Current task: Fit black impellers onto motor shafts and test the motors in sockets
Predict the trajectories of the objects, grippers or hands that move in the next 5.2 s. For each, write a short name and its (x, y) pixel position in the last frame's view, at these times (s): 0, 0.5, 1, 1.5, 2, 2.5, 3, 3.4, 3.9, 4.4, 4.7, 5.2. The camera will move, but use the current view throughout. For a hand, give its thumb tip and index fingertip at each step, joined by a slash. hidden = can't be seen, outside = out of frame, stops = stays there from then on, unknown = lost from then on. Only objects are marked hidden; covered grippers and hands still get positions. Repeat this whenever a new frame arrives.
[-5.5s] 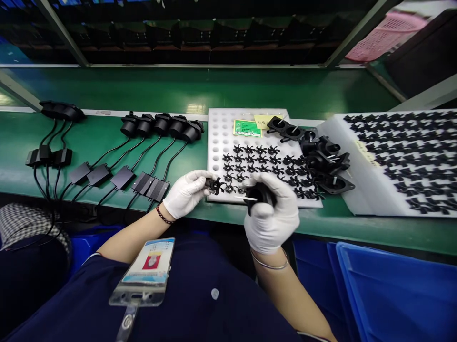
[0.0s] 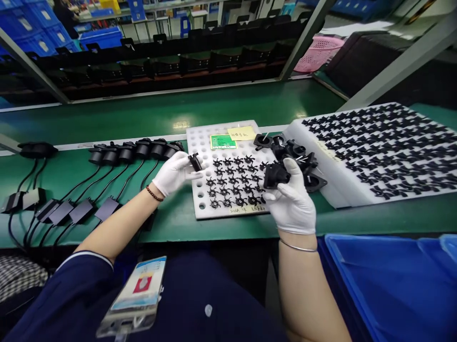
black pump cover with shaft: (276, 176) (302, 198) (293, 205) (252, 196) (243, 190) (239, 189) (239, 188) (228, 202) (216, 206) (210, 207) (223, 193) (201, 168)
black impeller rotor: (195, 162) (216, 189) (242, 222) (222, 218) (214, 213) (215, 211) (215, 212) (193, 200) (190, 201) (203, 204) (224, 189) (200, 161)
black motor with cable and adapter: (44, 150) (44, 150) (44, 150) (44, 150) (44, 150) (44, 150) (44, 150) (44, 150) (44, 150) (44, 150) (44, 150) (22, 158)
right hand: (272, 183)/(285, 158) (281, 207)/(294, 183) (278, 198)/(262, 208) (252, 192)/(238, 203) (241, 190)/(228, 202) (240, 184)/(232, 187) (239, 184)/(229, 191) (210, 210)/(217, 184) (197, 215)/(211, 184) (214, 200)/(199, 197) (228, 177)/(206, 184) (199, 160)/(186, 163)

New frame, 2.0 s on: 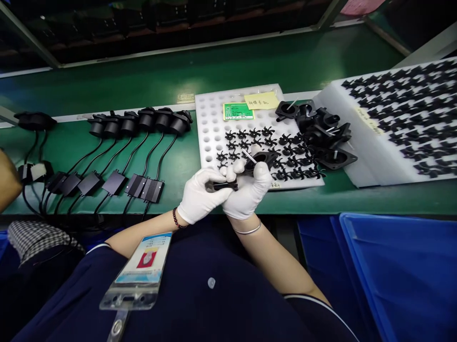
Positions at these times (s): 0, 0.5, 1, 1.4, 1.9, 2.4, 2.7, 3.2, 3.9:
black pump cover with shaft: (262, 160) (255, 160) (258, 158) (244, 172) (228, 178) (221, 178) (236, 165) (211, 138) (97, 114)
black impeller rotor: (224, 185) (226, 184) (226, 184) (201, 172) (199, 172) (213, 176) (238, 160) (211, 129) (90, 110)
black motor with cable and adapter: (43, 121) (43, 121) (43, 121) (43, 121) (43, 121) (43, 121) (43, 121) (17, 125) (35, 126)
left hand: (234, 189)/(223, 182) (221, 175)/(213, 179) (222, 192)/(215, 184) (195, 168)/(199, 164) (193, 173)/(192, 157) (212, 200)/(201, 150) (143, 205)/(177, 187) (39, 121)/(33, 122) (64, 132)/(52, 128)
right hand: (260, 160)/(242, 174) (258, 154)/(247, 159) (258, 153)/(244, 162) (223, 181)/(232, 153) (206, 187)/(223, 154) (227, 171)/(208, 169) (244, 146)/(217, 154) (210, 128)/(194, 133) (82, 103)/(86, 108)

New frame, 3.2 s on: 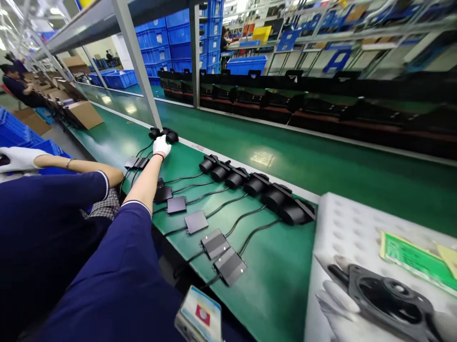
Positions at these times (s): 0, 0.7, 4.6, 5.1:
black pump cover with shaft: (389, 302) (230, 163) hidden hidden
black impeller rotor: (397, 290) (227, 158) hidden hidden
black motor with cable and adapter: (169, 137) (180, 144) (198, 162) (198, 162)
left hand: (179, 138)/(174, 136) (186, 153)/(181, 146) unknown
right hand: (399, 289)/(338, 256) (229, 153)/(222, 153) unknown

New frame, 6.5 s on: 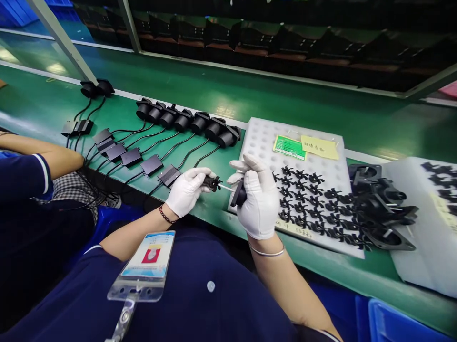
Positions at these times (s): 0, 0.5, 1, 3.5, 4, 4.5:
black pump cover with shaft: (240, 194) (241, 188) (226, 179) hidden hidden hidden
black motor with cable and adapter: (105, 87) (105, 87) (105, 87) hidden (176, 34) (136, 65)
left hand: (207, 173)/(209, 173) (215, 182)/(214, 177) (221, 184)/(216, 166) unknown
right hand: (246, 169)/(240, 157) (249, 165)/(240, 158) (231, 170)/(220, 161) (210, 22)/(216, 22) (258, 99)/(258, 98) (210, 138)/(215, 123)

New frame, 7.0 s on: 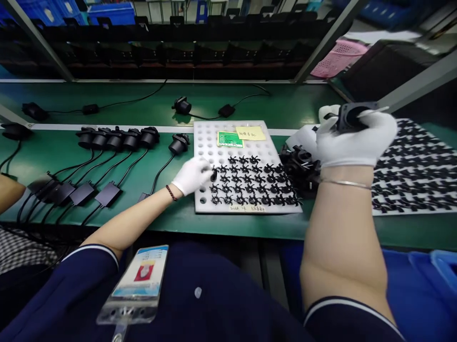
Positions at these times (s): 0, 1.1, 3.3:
black pump cover with shaft: (355, 117) (221, 188) (144, 122)
black impeller rotor: (214, 174) (196, 192) (142, 118)
black motor with cable and adapter: (16, 131) (16, 131) (28, 112)
left hand: (210, 171)/(206, 174) (192, 177)/(193, 189) (42, 113)/(33, 112)
right hand: (347, 115)/(320, 105) (213, 203)/(224, 169) (145, 104)/(138, 117)

